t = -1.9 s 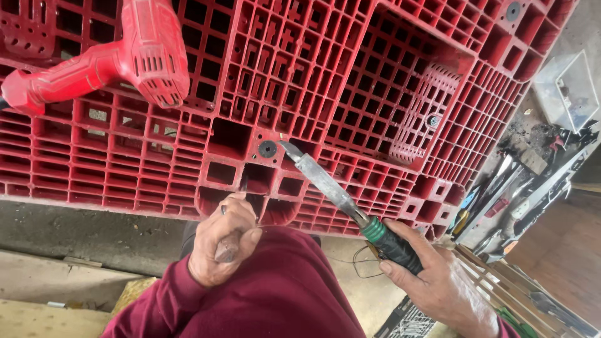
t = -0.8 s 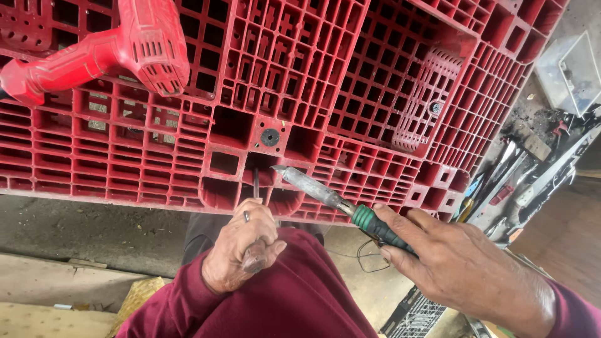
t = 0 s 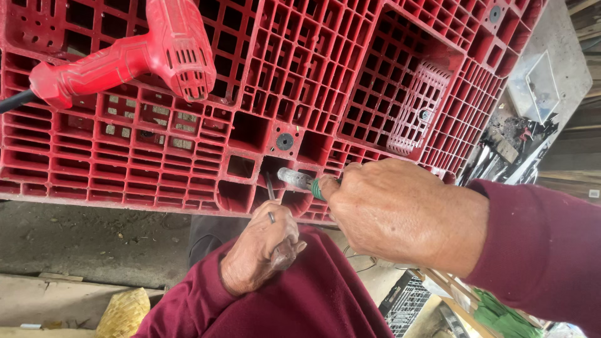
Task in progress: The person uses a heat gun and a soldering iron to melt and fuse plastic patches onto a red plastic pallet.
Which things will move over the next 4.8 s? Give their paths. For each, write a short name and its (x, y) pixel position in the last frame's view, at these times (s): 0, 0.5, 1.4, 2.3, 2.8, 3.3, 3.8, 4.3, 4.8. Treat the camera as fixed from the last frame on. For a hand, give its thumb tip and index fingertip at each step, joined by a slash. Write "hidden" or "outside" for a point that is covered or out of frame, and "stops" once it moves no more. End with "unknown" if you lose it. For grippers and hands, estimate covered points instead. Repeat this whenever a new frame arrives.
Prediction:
soldering iron with green and black handle: (315, 186) (312, 186) (320, 188) (325, 189) (331, 194) (331, 196) (335, 199) (337, 202) (338, 203)
left hand: (302, 248)/(294, 242) (298, 241)/(291, 234) (290, 244)/(293, 233) (286, 244)/(292, 234) stops
right hand: (360, 220)/(335, 180) (354, 215)/(337, 182) (342, 213)/(346, 202) (348, 216)/(338, 189) (351, 222)/(347, 203) (349, 222)/(342, 202) (365, 231)/(355, 203) (363, 238)/(354, 211) (368, 239)/(353, 213)

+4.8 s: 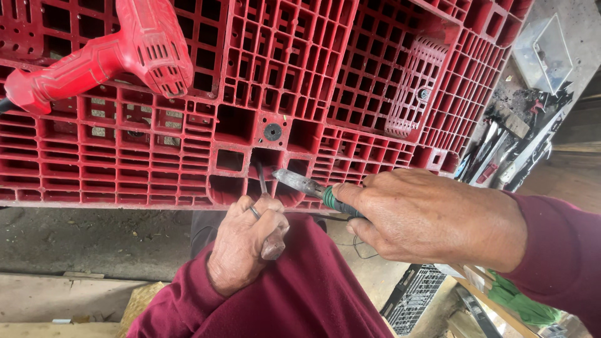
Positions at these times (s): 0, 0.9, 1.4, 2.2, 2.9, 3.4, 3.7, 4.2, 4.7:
soldering iron with green and black handle: (326, 194) (337, 194) (333, 194) (335, 198) (362, 193) (371, 191) (374, 192) (367, 195) (308, 197)
thin metal tool with brown handle: (269, 224) (270, 225) (268, 224) (269, 224) (277, 230) (279, 233) (282, 231) (280, 233) (270, 230)
left hand: (277, 236)/(283, 226) (277, 235)/(282, 228) (277, 230)/(282, 226) (275, 230)/(283, 224) (282, 239)/(292, 228) (287, 235)/(293, 231) (289, 235)/(296, 230) (284, 235)/(291, 230) (279, 237)/(283, 229)
right hand: (357, 230)/(343, 203) (361, 225)/(357, 192) (365, 229)/(355, 195) (371, 240)/(351, 200) (405, 219)/(378, 185) (416, 206)/(406, 194) (422, 216)/(395, 190) (422, 213)/(384, 183) (365, 204)/(344, 185)

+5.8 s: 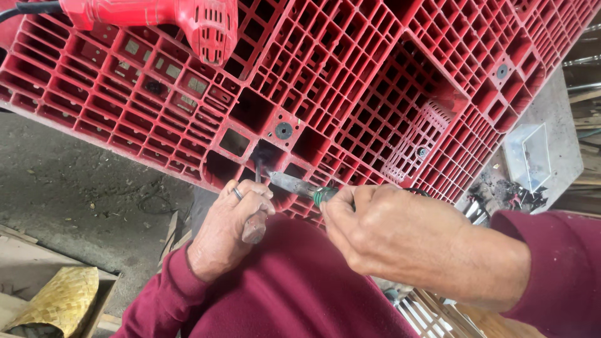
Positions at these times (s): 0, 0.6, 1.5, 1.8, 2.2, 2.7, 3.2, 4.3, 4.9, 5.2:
soldering iron with green and black handle: (316, 193) (315, 203) (309, 180) (301, 179) (292, 178) (325, 186) (402, 215) (417, 305) (353, 227) (333, 197)
thin metal tool with brown handle: (255, 209) (255, 208) (257, 212) (258, 211) (259, 210) (259, 207) (255, 216) (248, 200) (238, 182) (238, 181)
left hand: (257, 221)/(268, 207) (261, 221)/(269, 206) (261, 223)/(269, 211) (261, 223)/(271, 211) (262, 221)/(270, 208) (257, 222)/(270, 208) (260, 230)/(267, 220) (256, 217)/(264, 210) (239, 195)/(247, 193) (240, 195)/(251, 189)
right hand: (363, 219)/(351, 193) (374, 235)/(370, 212) (355, 203)/(343, 185) (345, 199)/(341, 189) (334, 205)/(336, 202) (363, 214)/(318, 176) (447, 277)/(425, 261) outside/(442, 305) (322, 239)/(350, 214) (304, 183)/(326, 177)

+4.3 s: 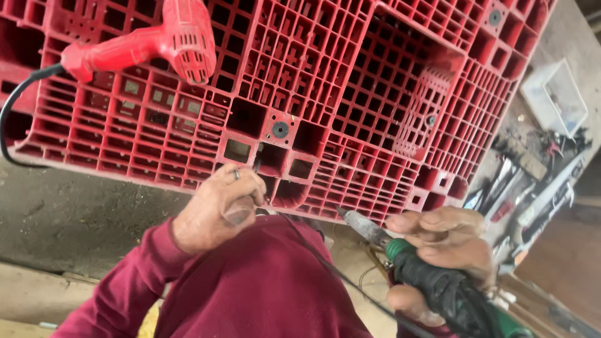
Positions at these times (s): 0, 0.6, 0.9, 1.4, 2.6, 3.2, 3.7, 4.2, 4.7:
soldering iron with green and black handle: (406, 257) (322, 191) (307, 171) (311, 187) (276, 108) (289, 103) (288, 120) (299, 135) (297, 140)
thin metal tool with brown handle: (244, 197) (232, 183) (233, 182) stops
left hand: (255, 212)/(260, 203) (236, 195)/(242, 191) (237, 195)/(246, 186) (240, 195)/(246, 187) (240, 192)/(246, 182) (238, 190)/(247, 181) (235, 192)/(247, 183) (244, 185)/(249, 179) (244, 177)/(247, 180)
right hand: (392, 297)/(429, 252) (297, 209)/(316, 179) (279, 165)/(296, 154) (286, 186)/(302, 178) (240, 108)/(258, 111) (244, 104)/(261, 109) (244, 117)/(266, 120) (251, 129)/(271, 131) (251, 134)/(270, 133)

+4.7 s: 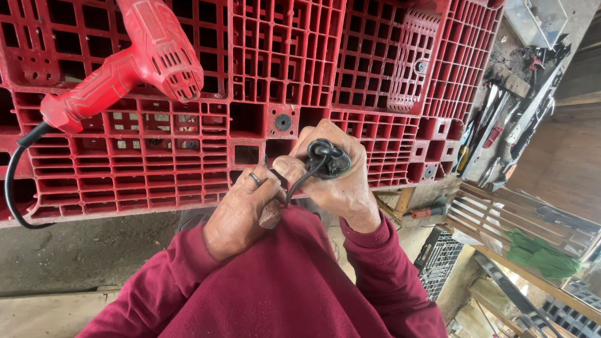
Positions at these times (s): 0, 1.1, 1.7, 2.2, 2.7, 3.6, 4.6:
soldering iron with green and black handle: (328, 160) (375, 183) (322, 144) (295, 135) (298, 136) (294, 133) (328, 140)
left hand: (275, 197)/(280, 199) (272, 210)/(280, 201) (272, 210)/(280, 199) (272, 208)/(280, 199) (273, 211)/(283, 200) (279, 192)/(279, 188) (272, 206)/(278, 197)
right hand: (281, 165)/(301, 161) (343, 177)/(359, 173) (282, 144)/(301, 143) (252, 146)/(277, 139) (257, 149)/(286, 141) (251, 145)/(279, 136) (280, 139)/(308, 140)

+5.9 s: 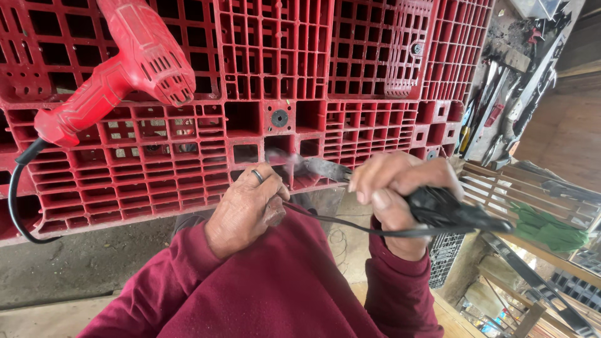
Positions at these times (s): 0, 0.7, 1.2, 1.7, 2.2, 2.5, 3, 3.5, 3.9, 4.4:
soldering iron with green and black handle: (409, 199) (382, 184) (333, 149) (265, 119) (293, 117) (329, 118) (305, 132) (294, 137) (321, 130) (373, 231)
right hand: (379, 191)/(397, 191) (363, 182)/(381, 182) (291, 149)/(307, 145) (228, 126)/(250, 125) (253, 132)/(273, 125) (289, 117)/(313, 118) (264, 138)/(289, 137) (259, 141)/(277, 137) (276, 137)/(298, 131) (354, 222)/(366, 222)

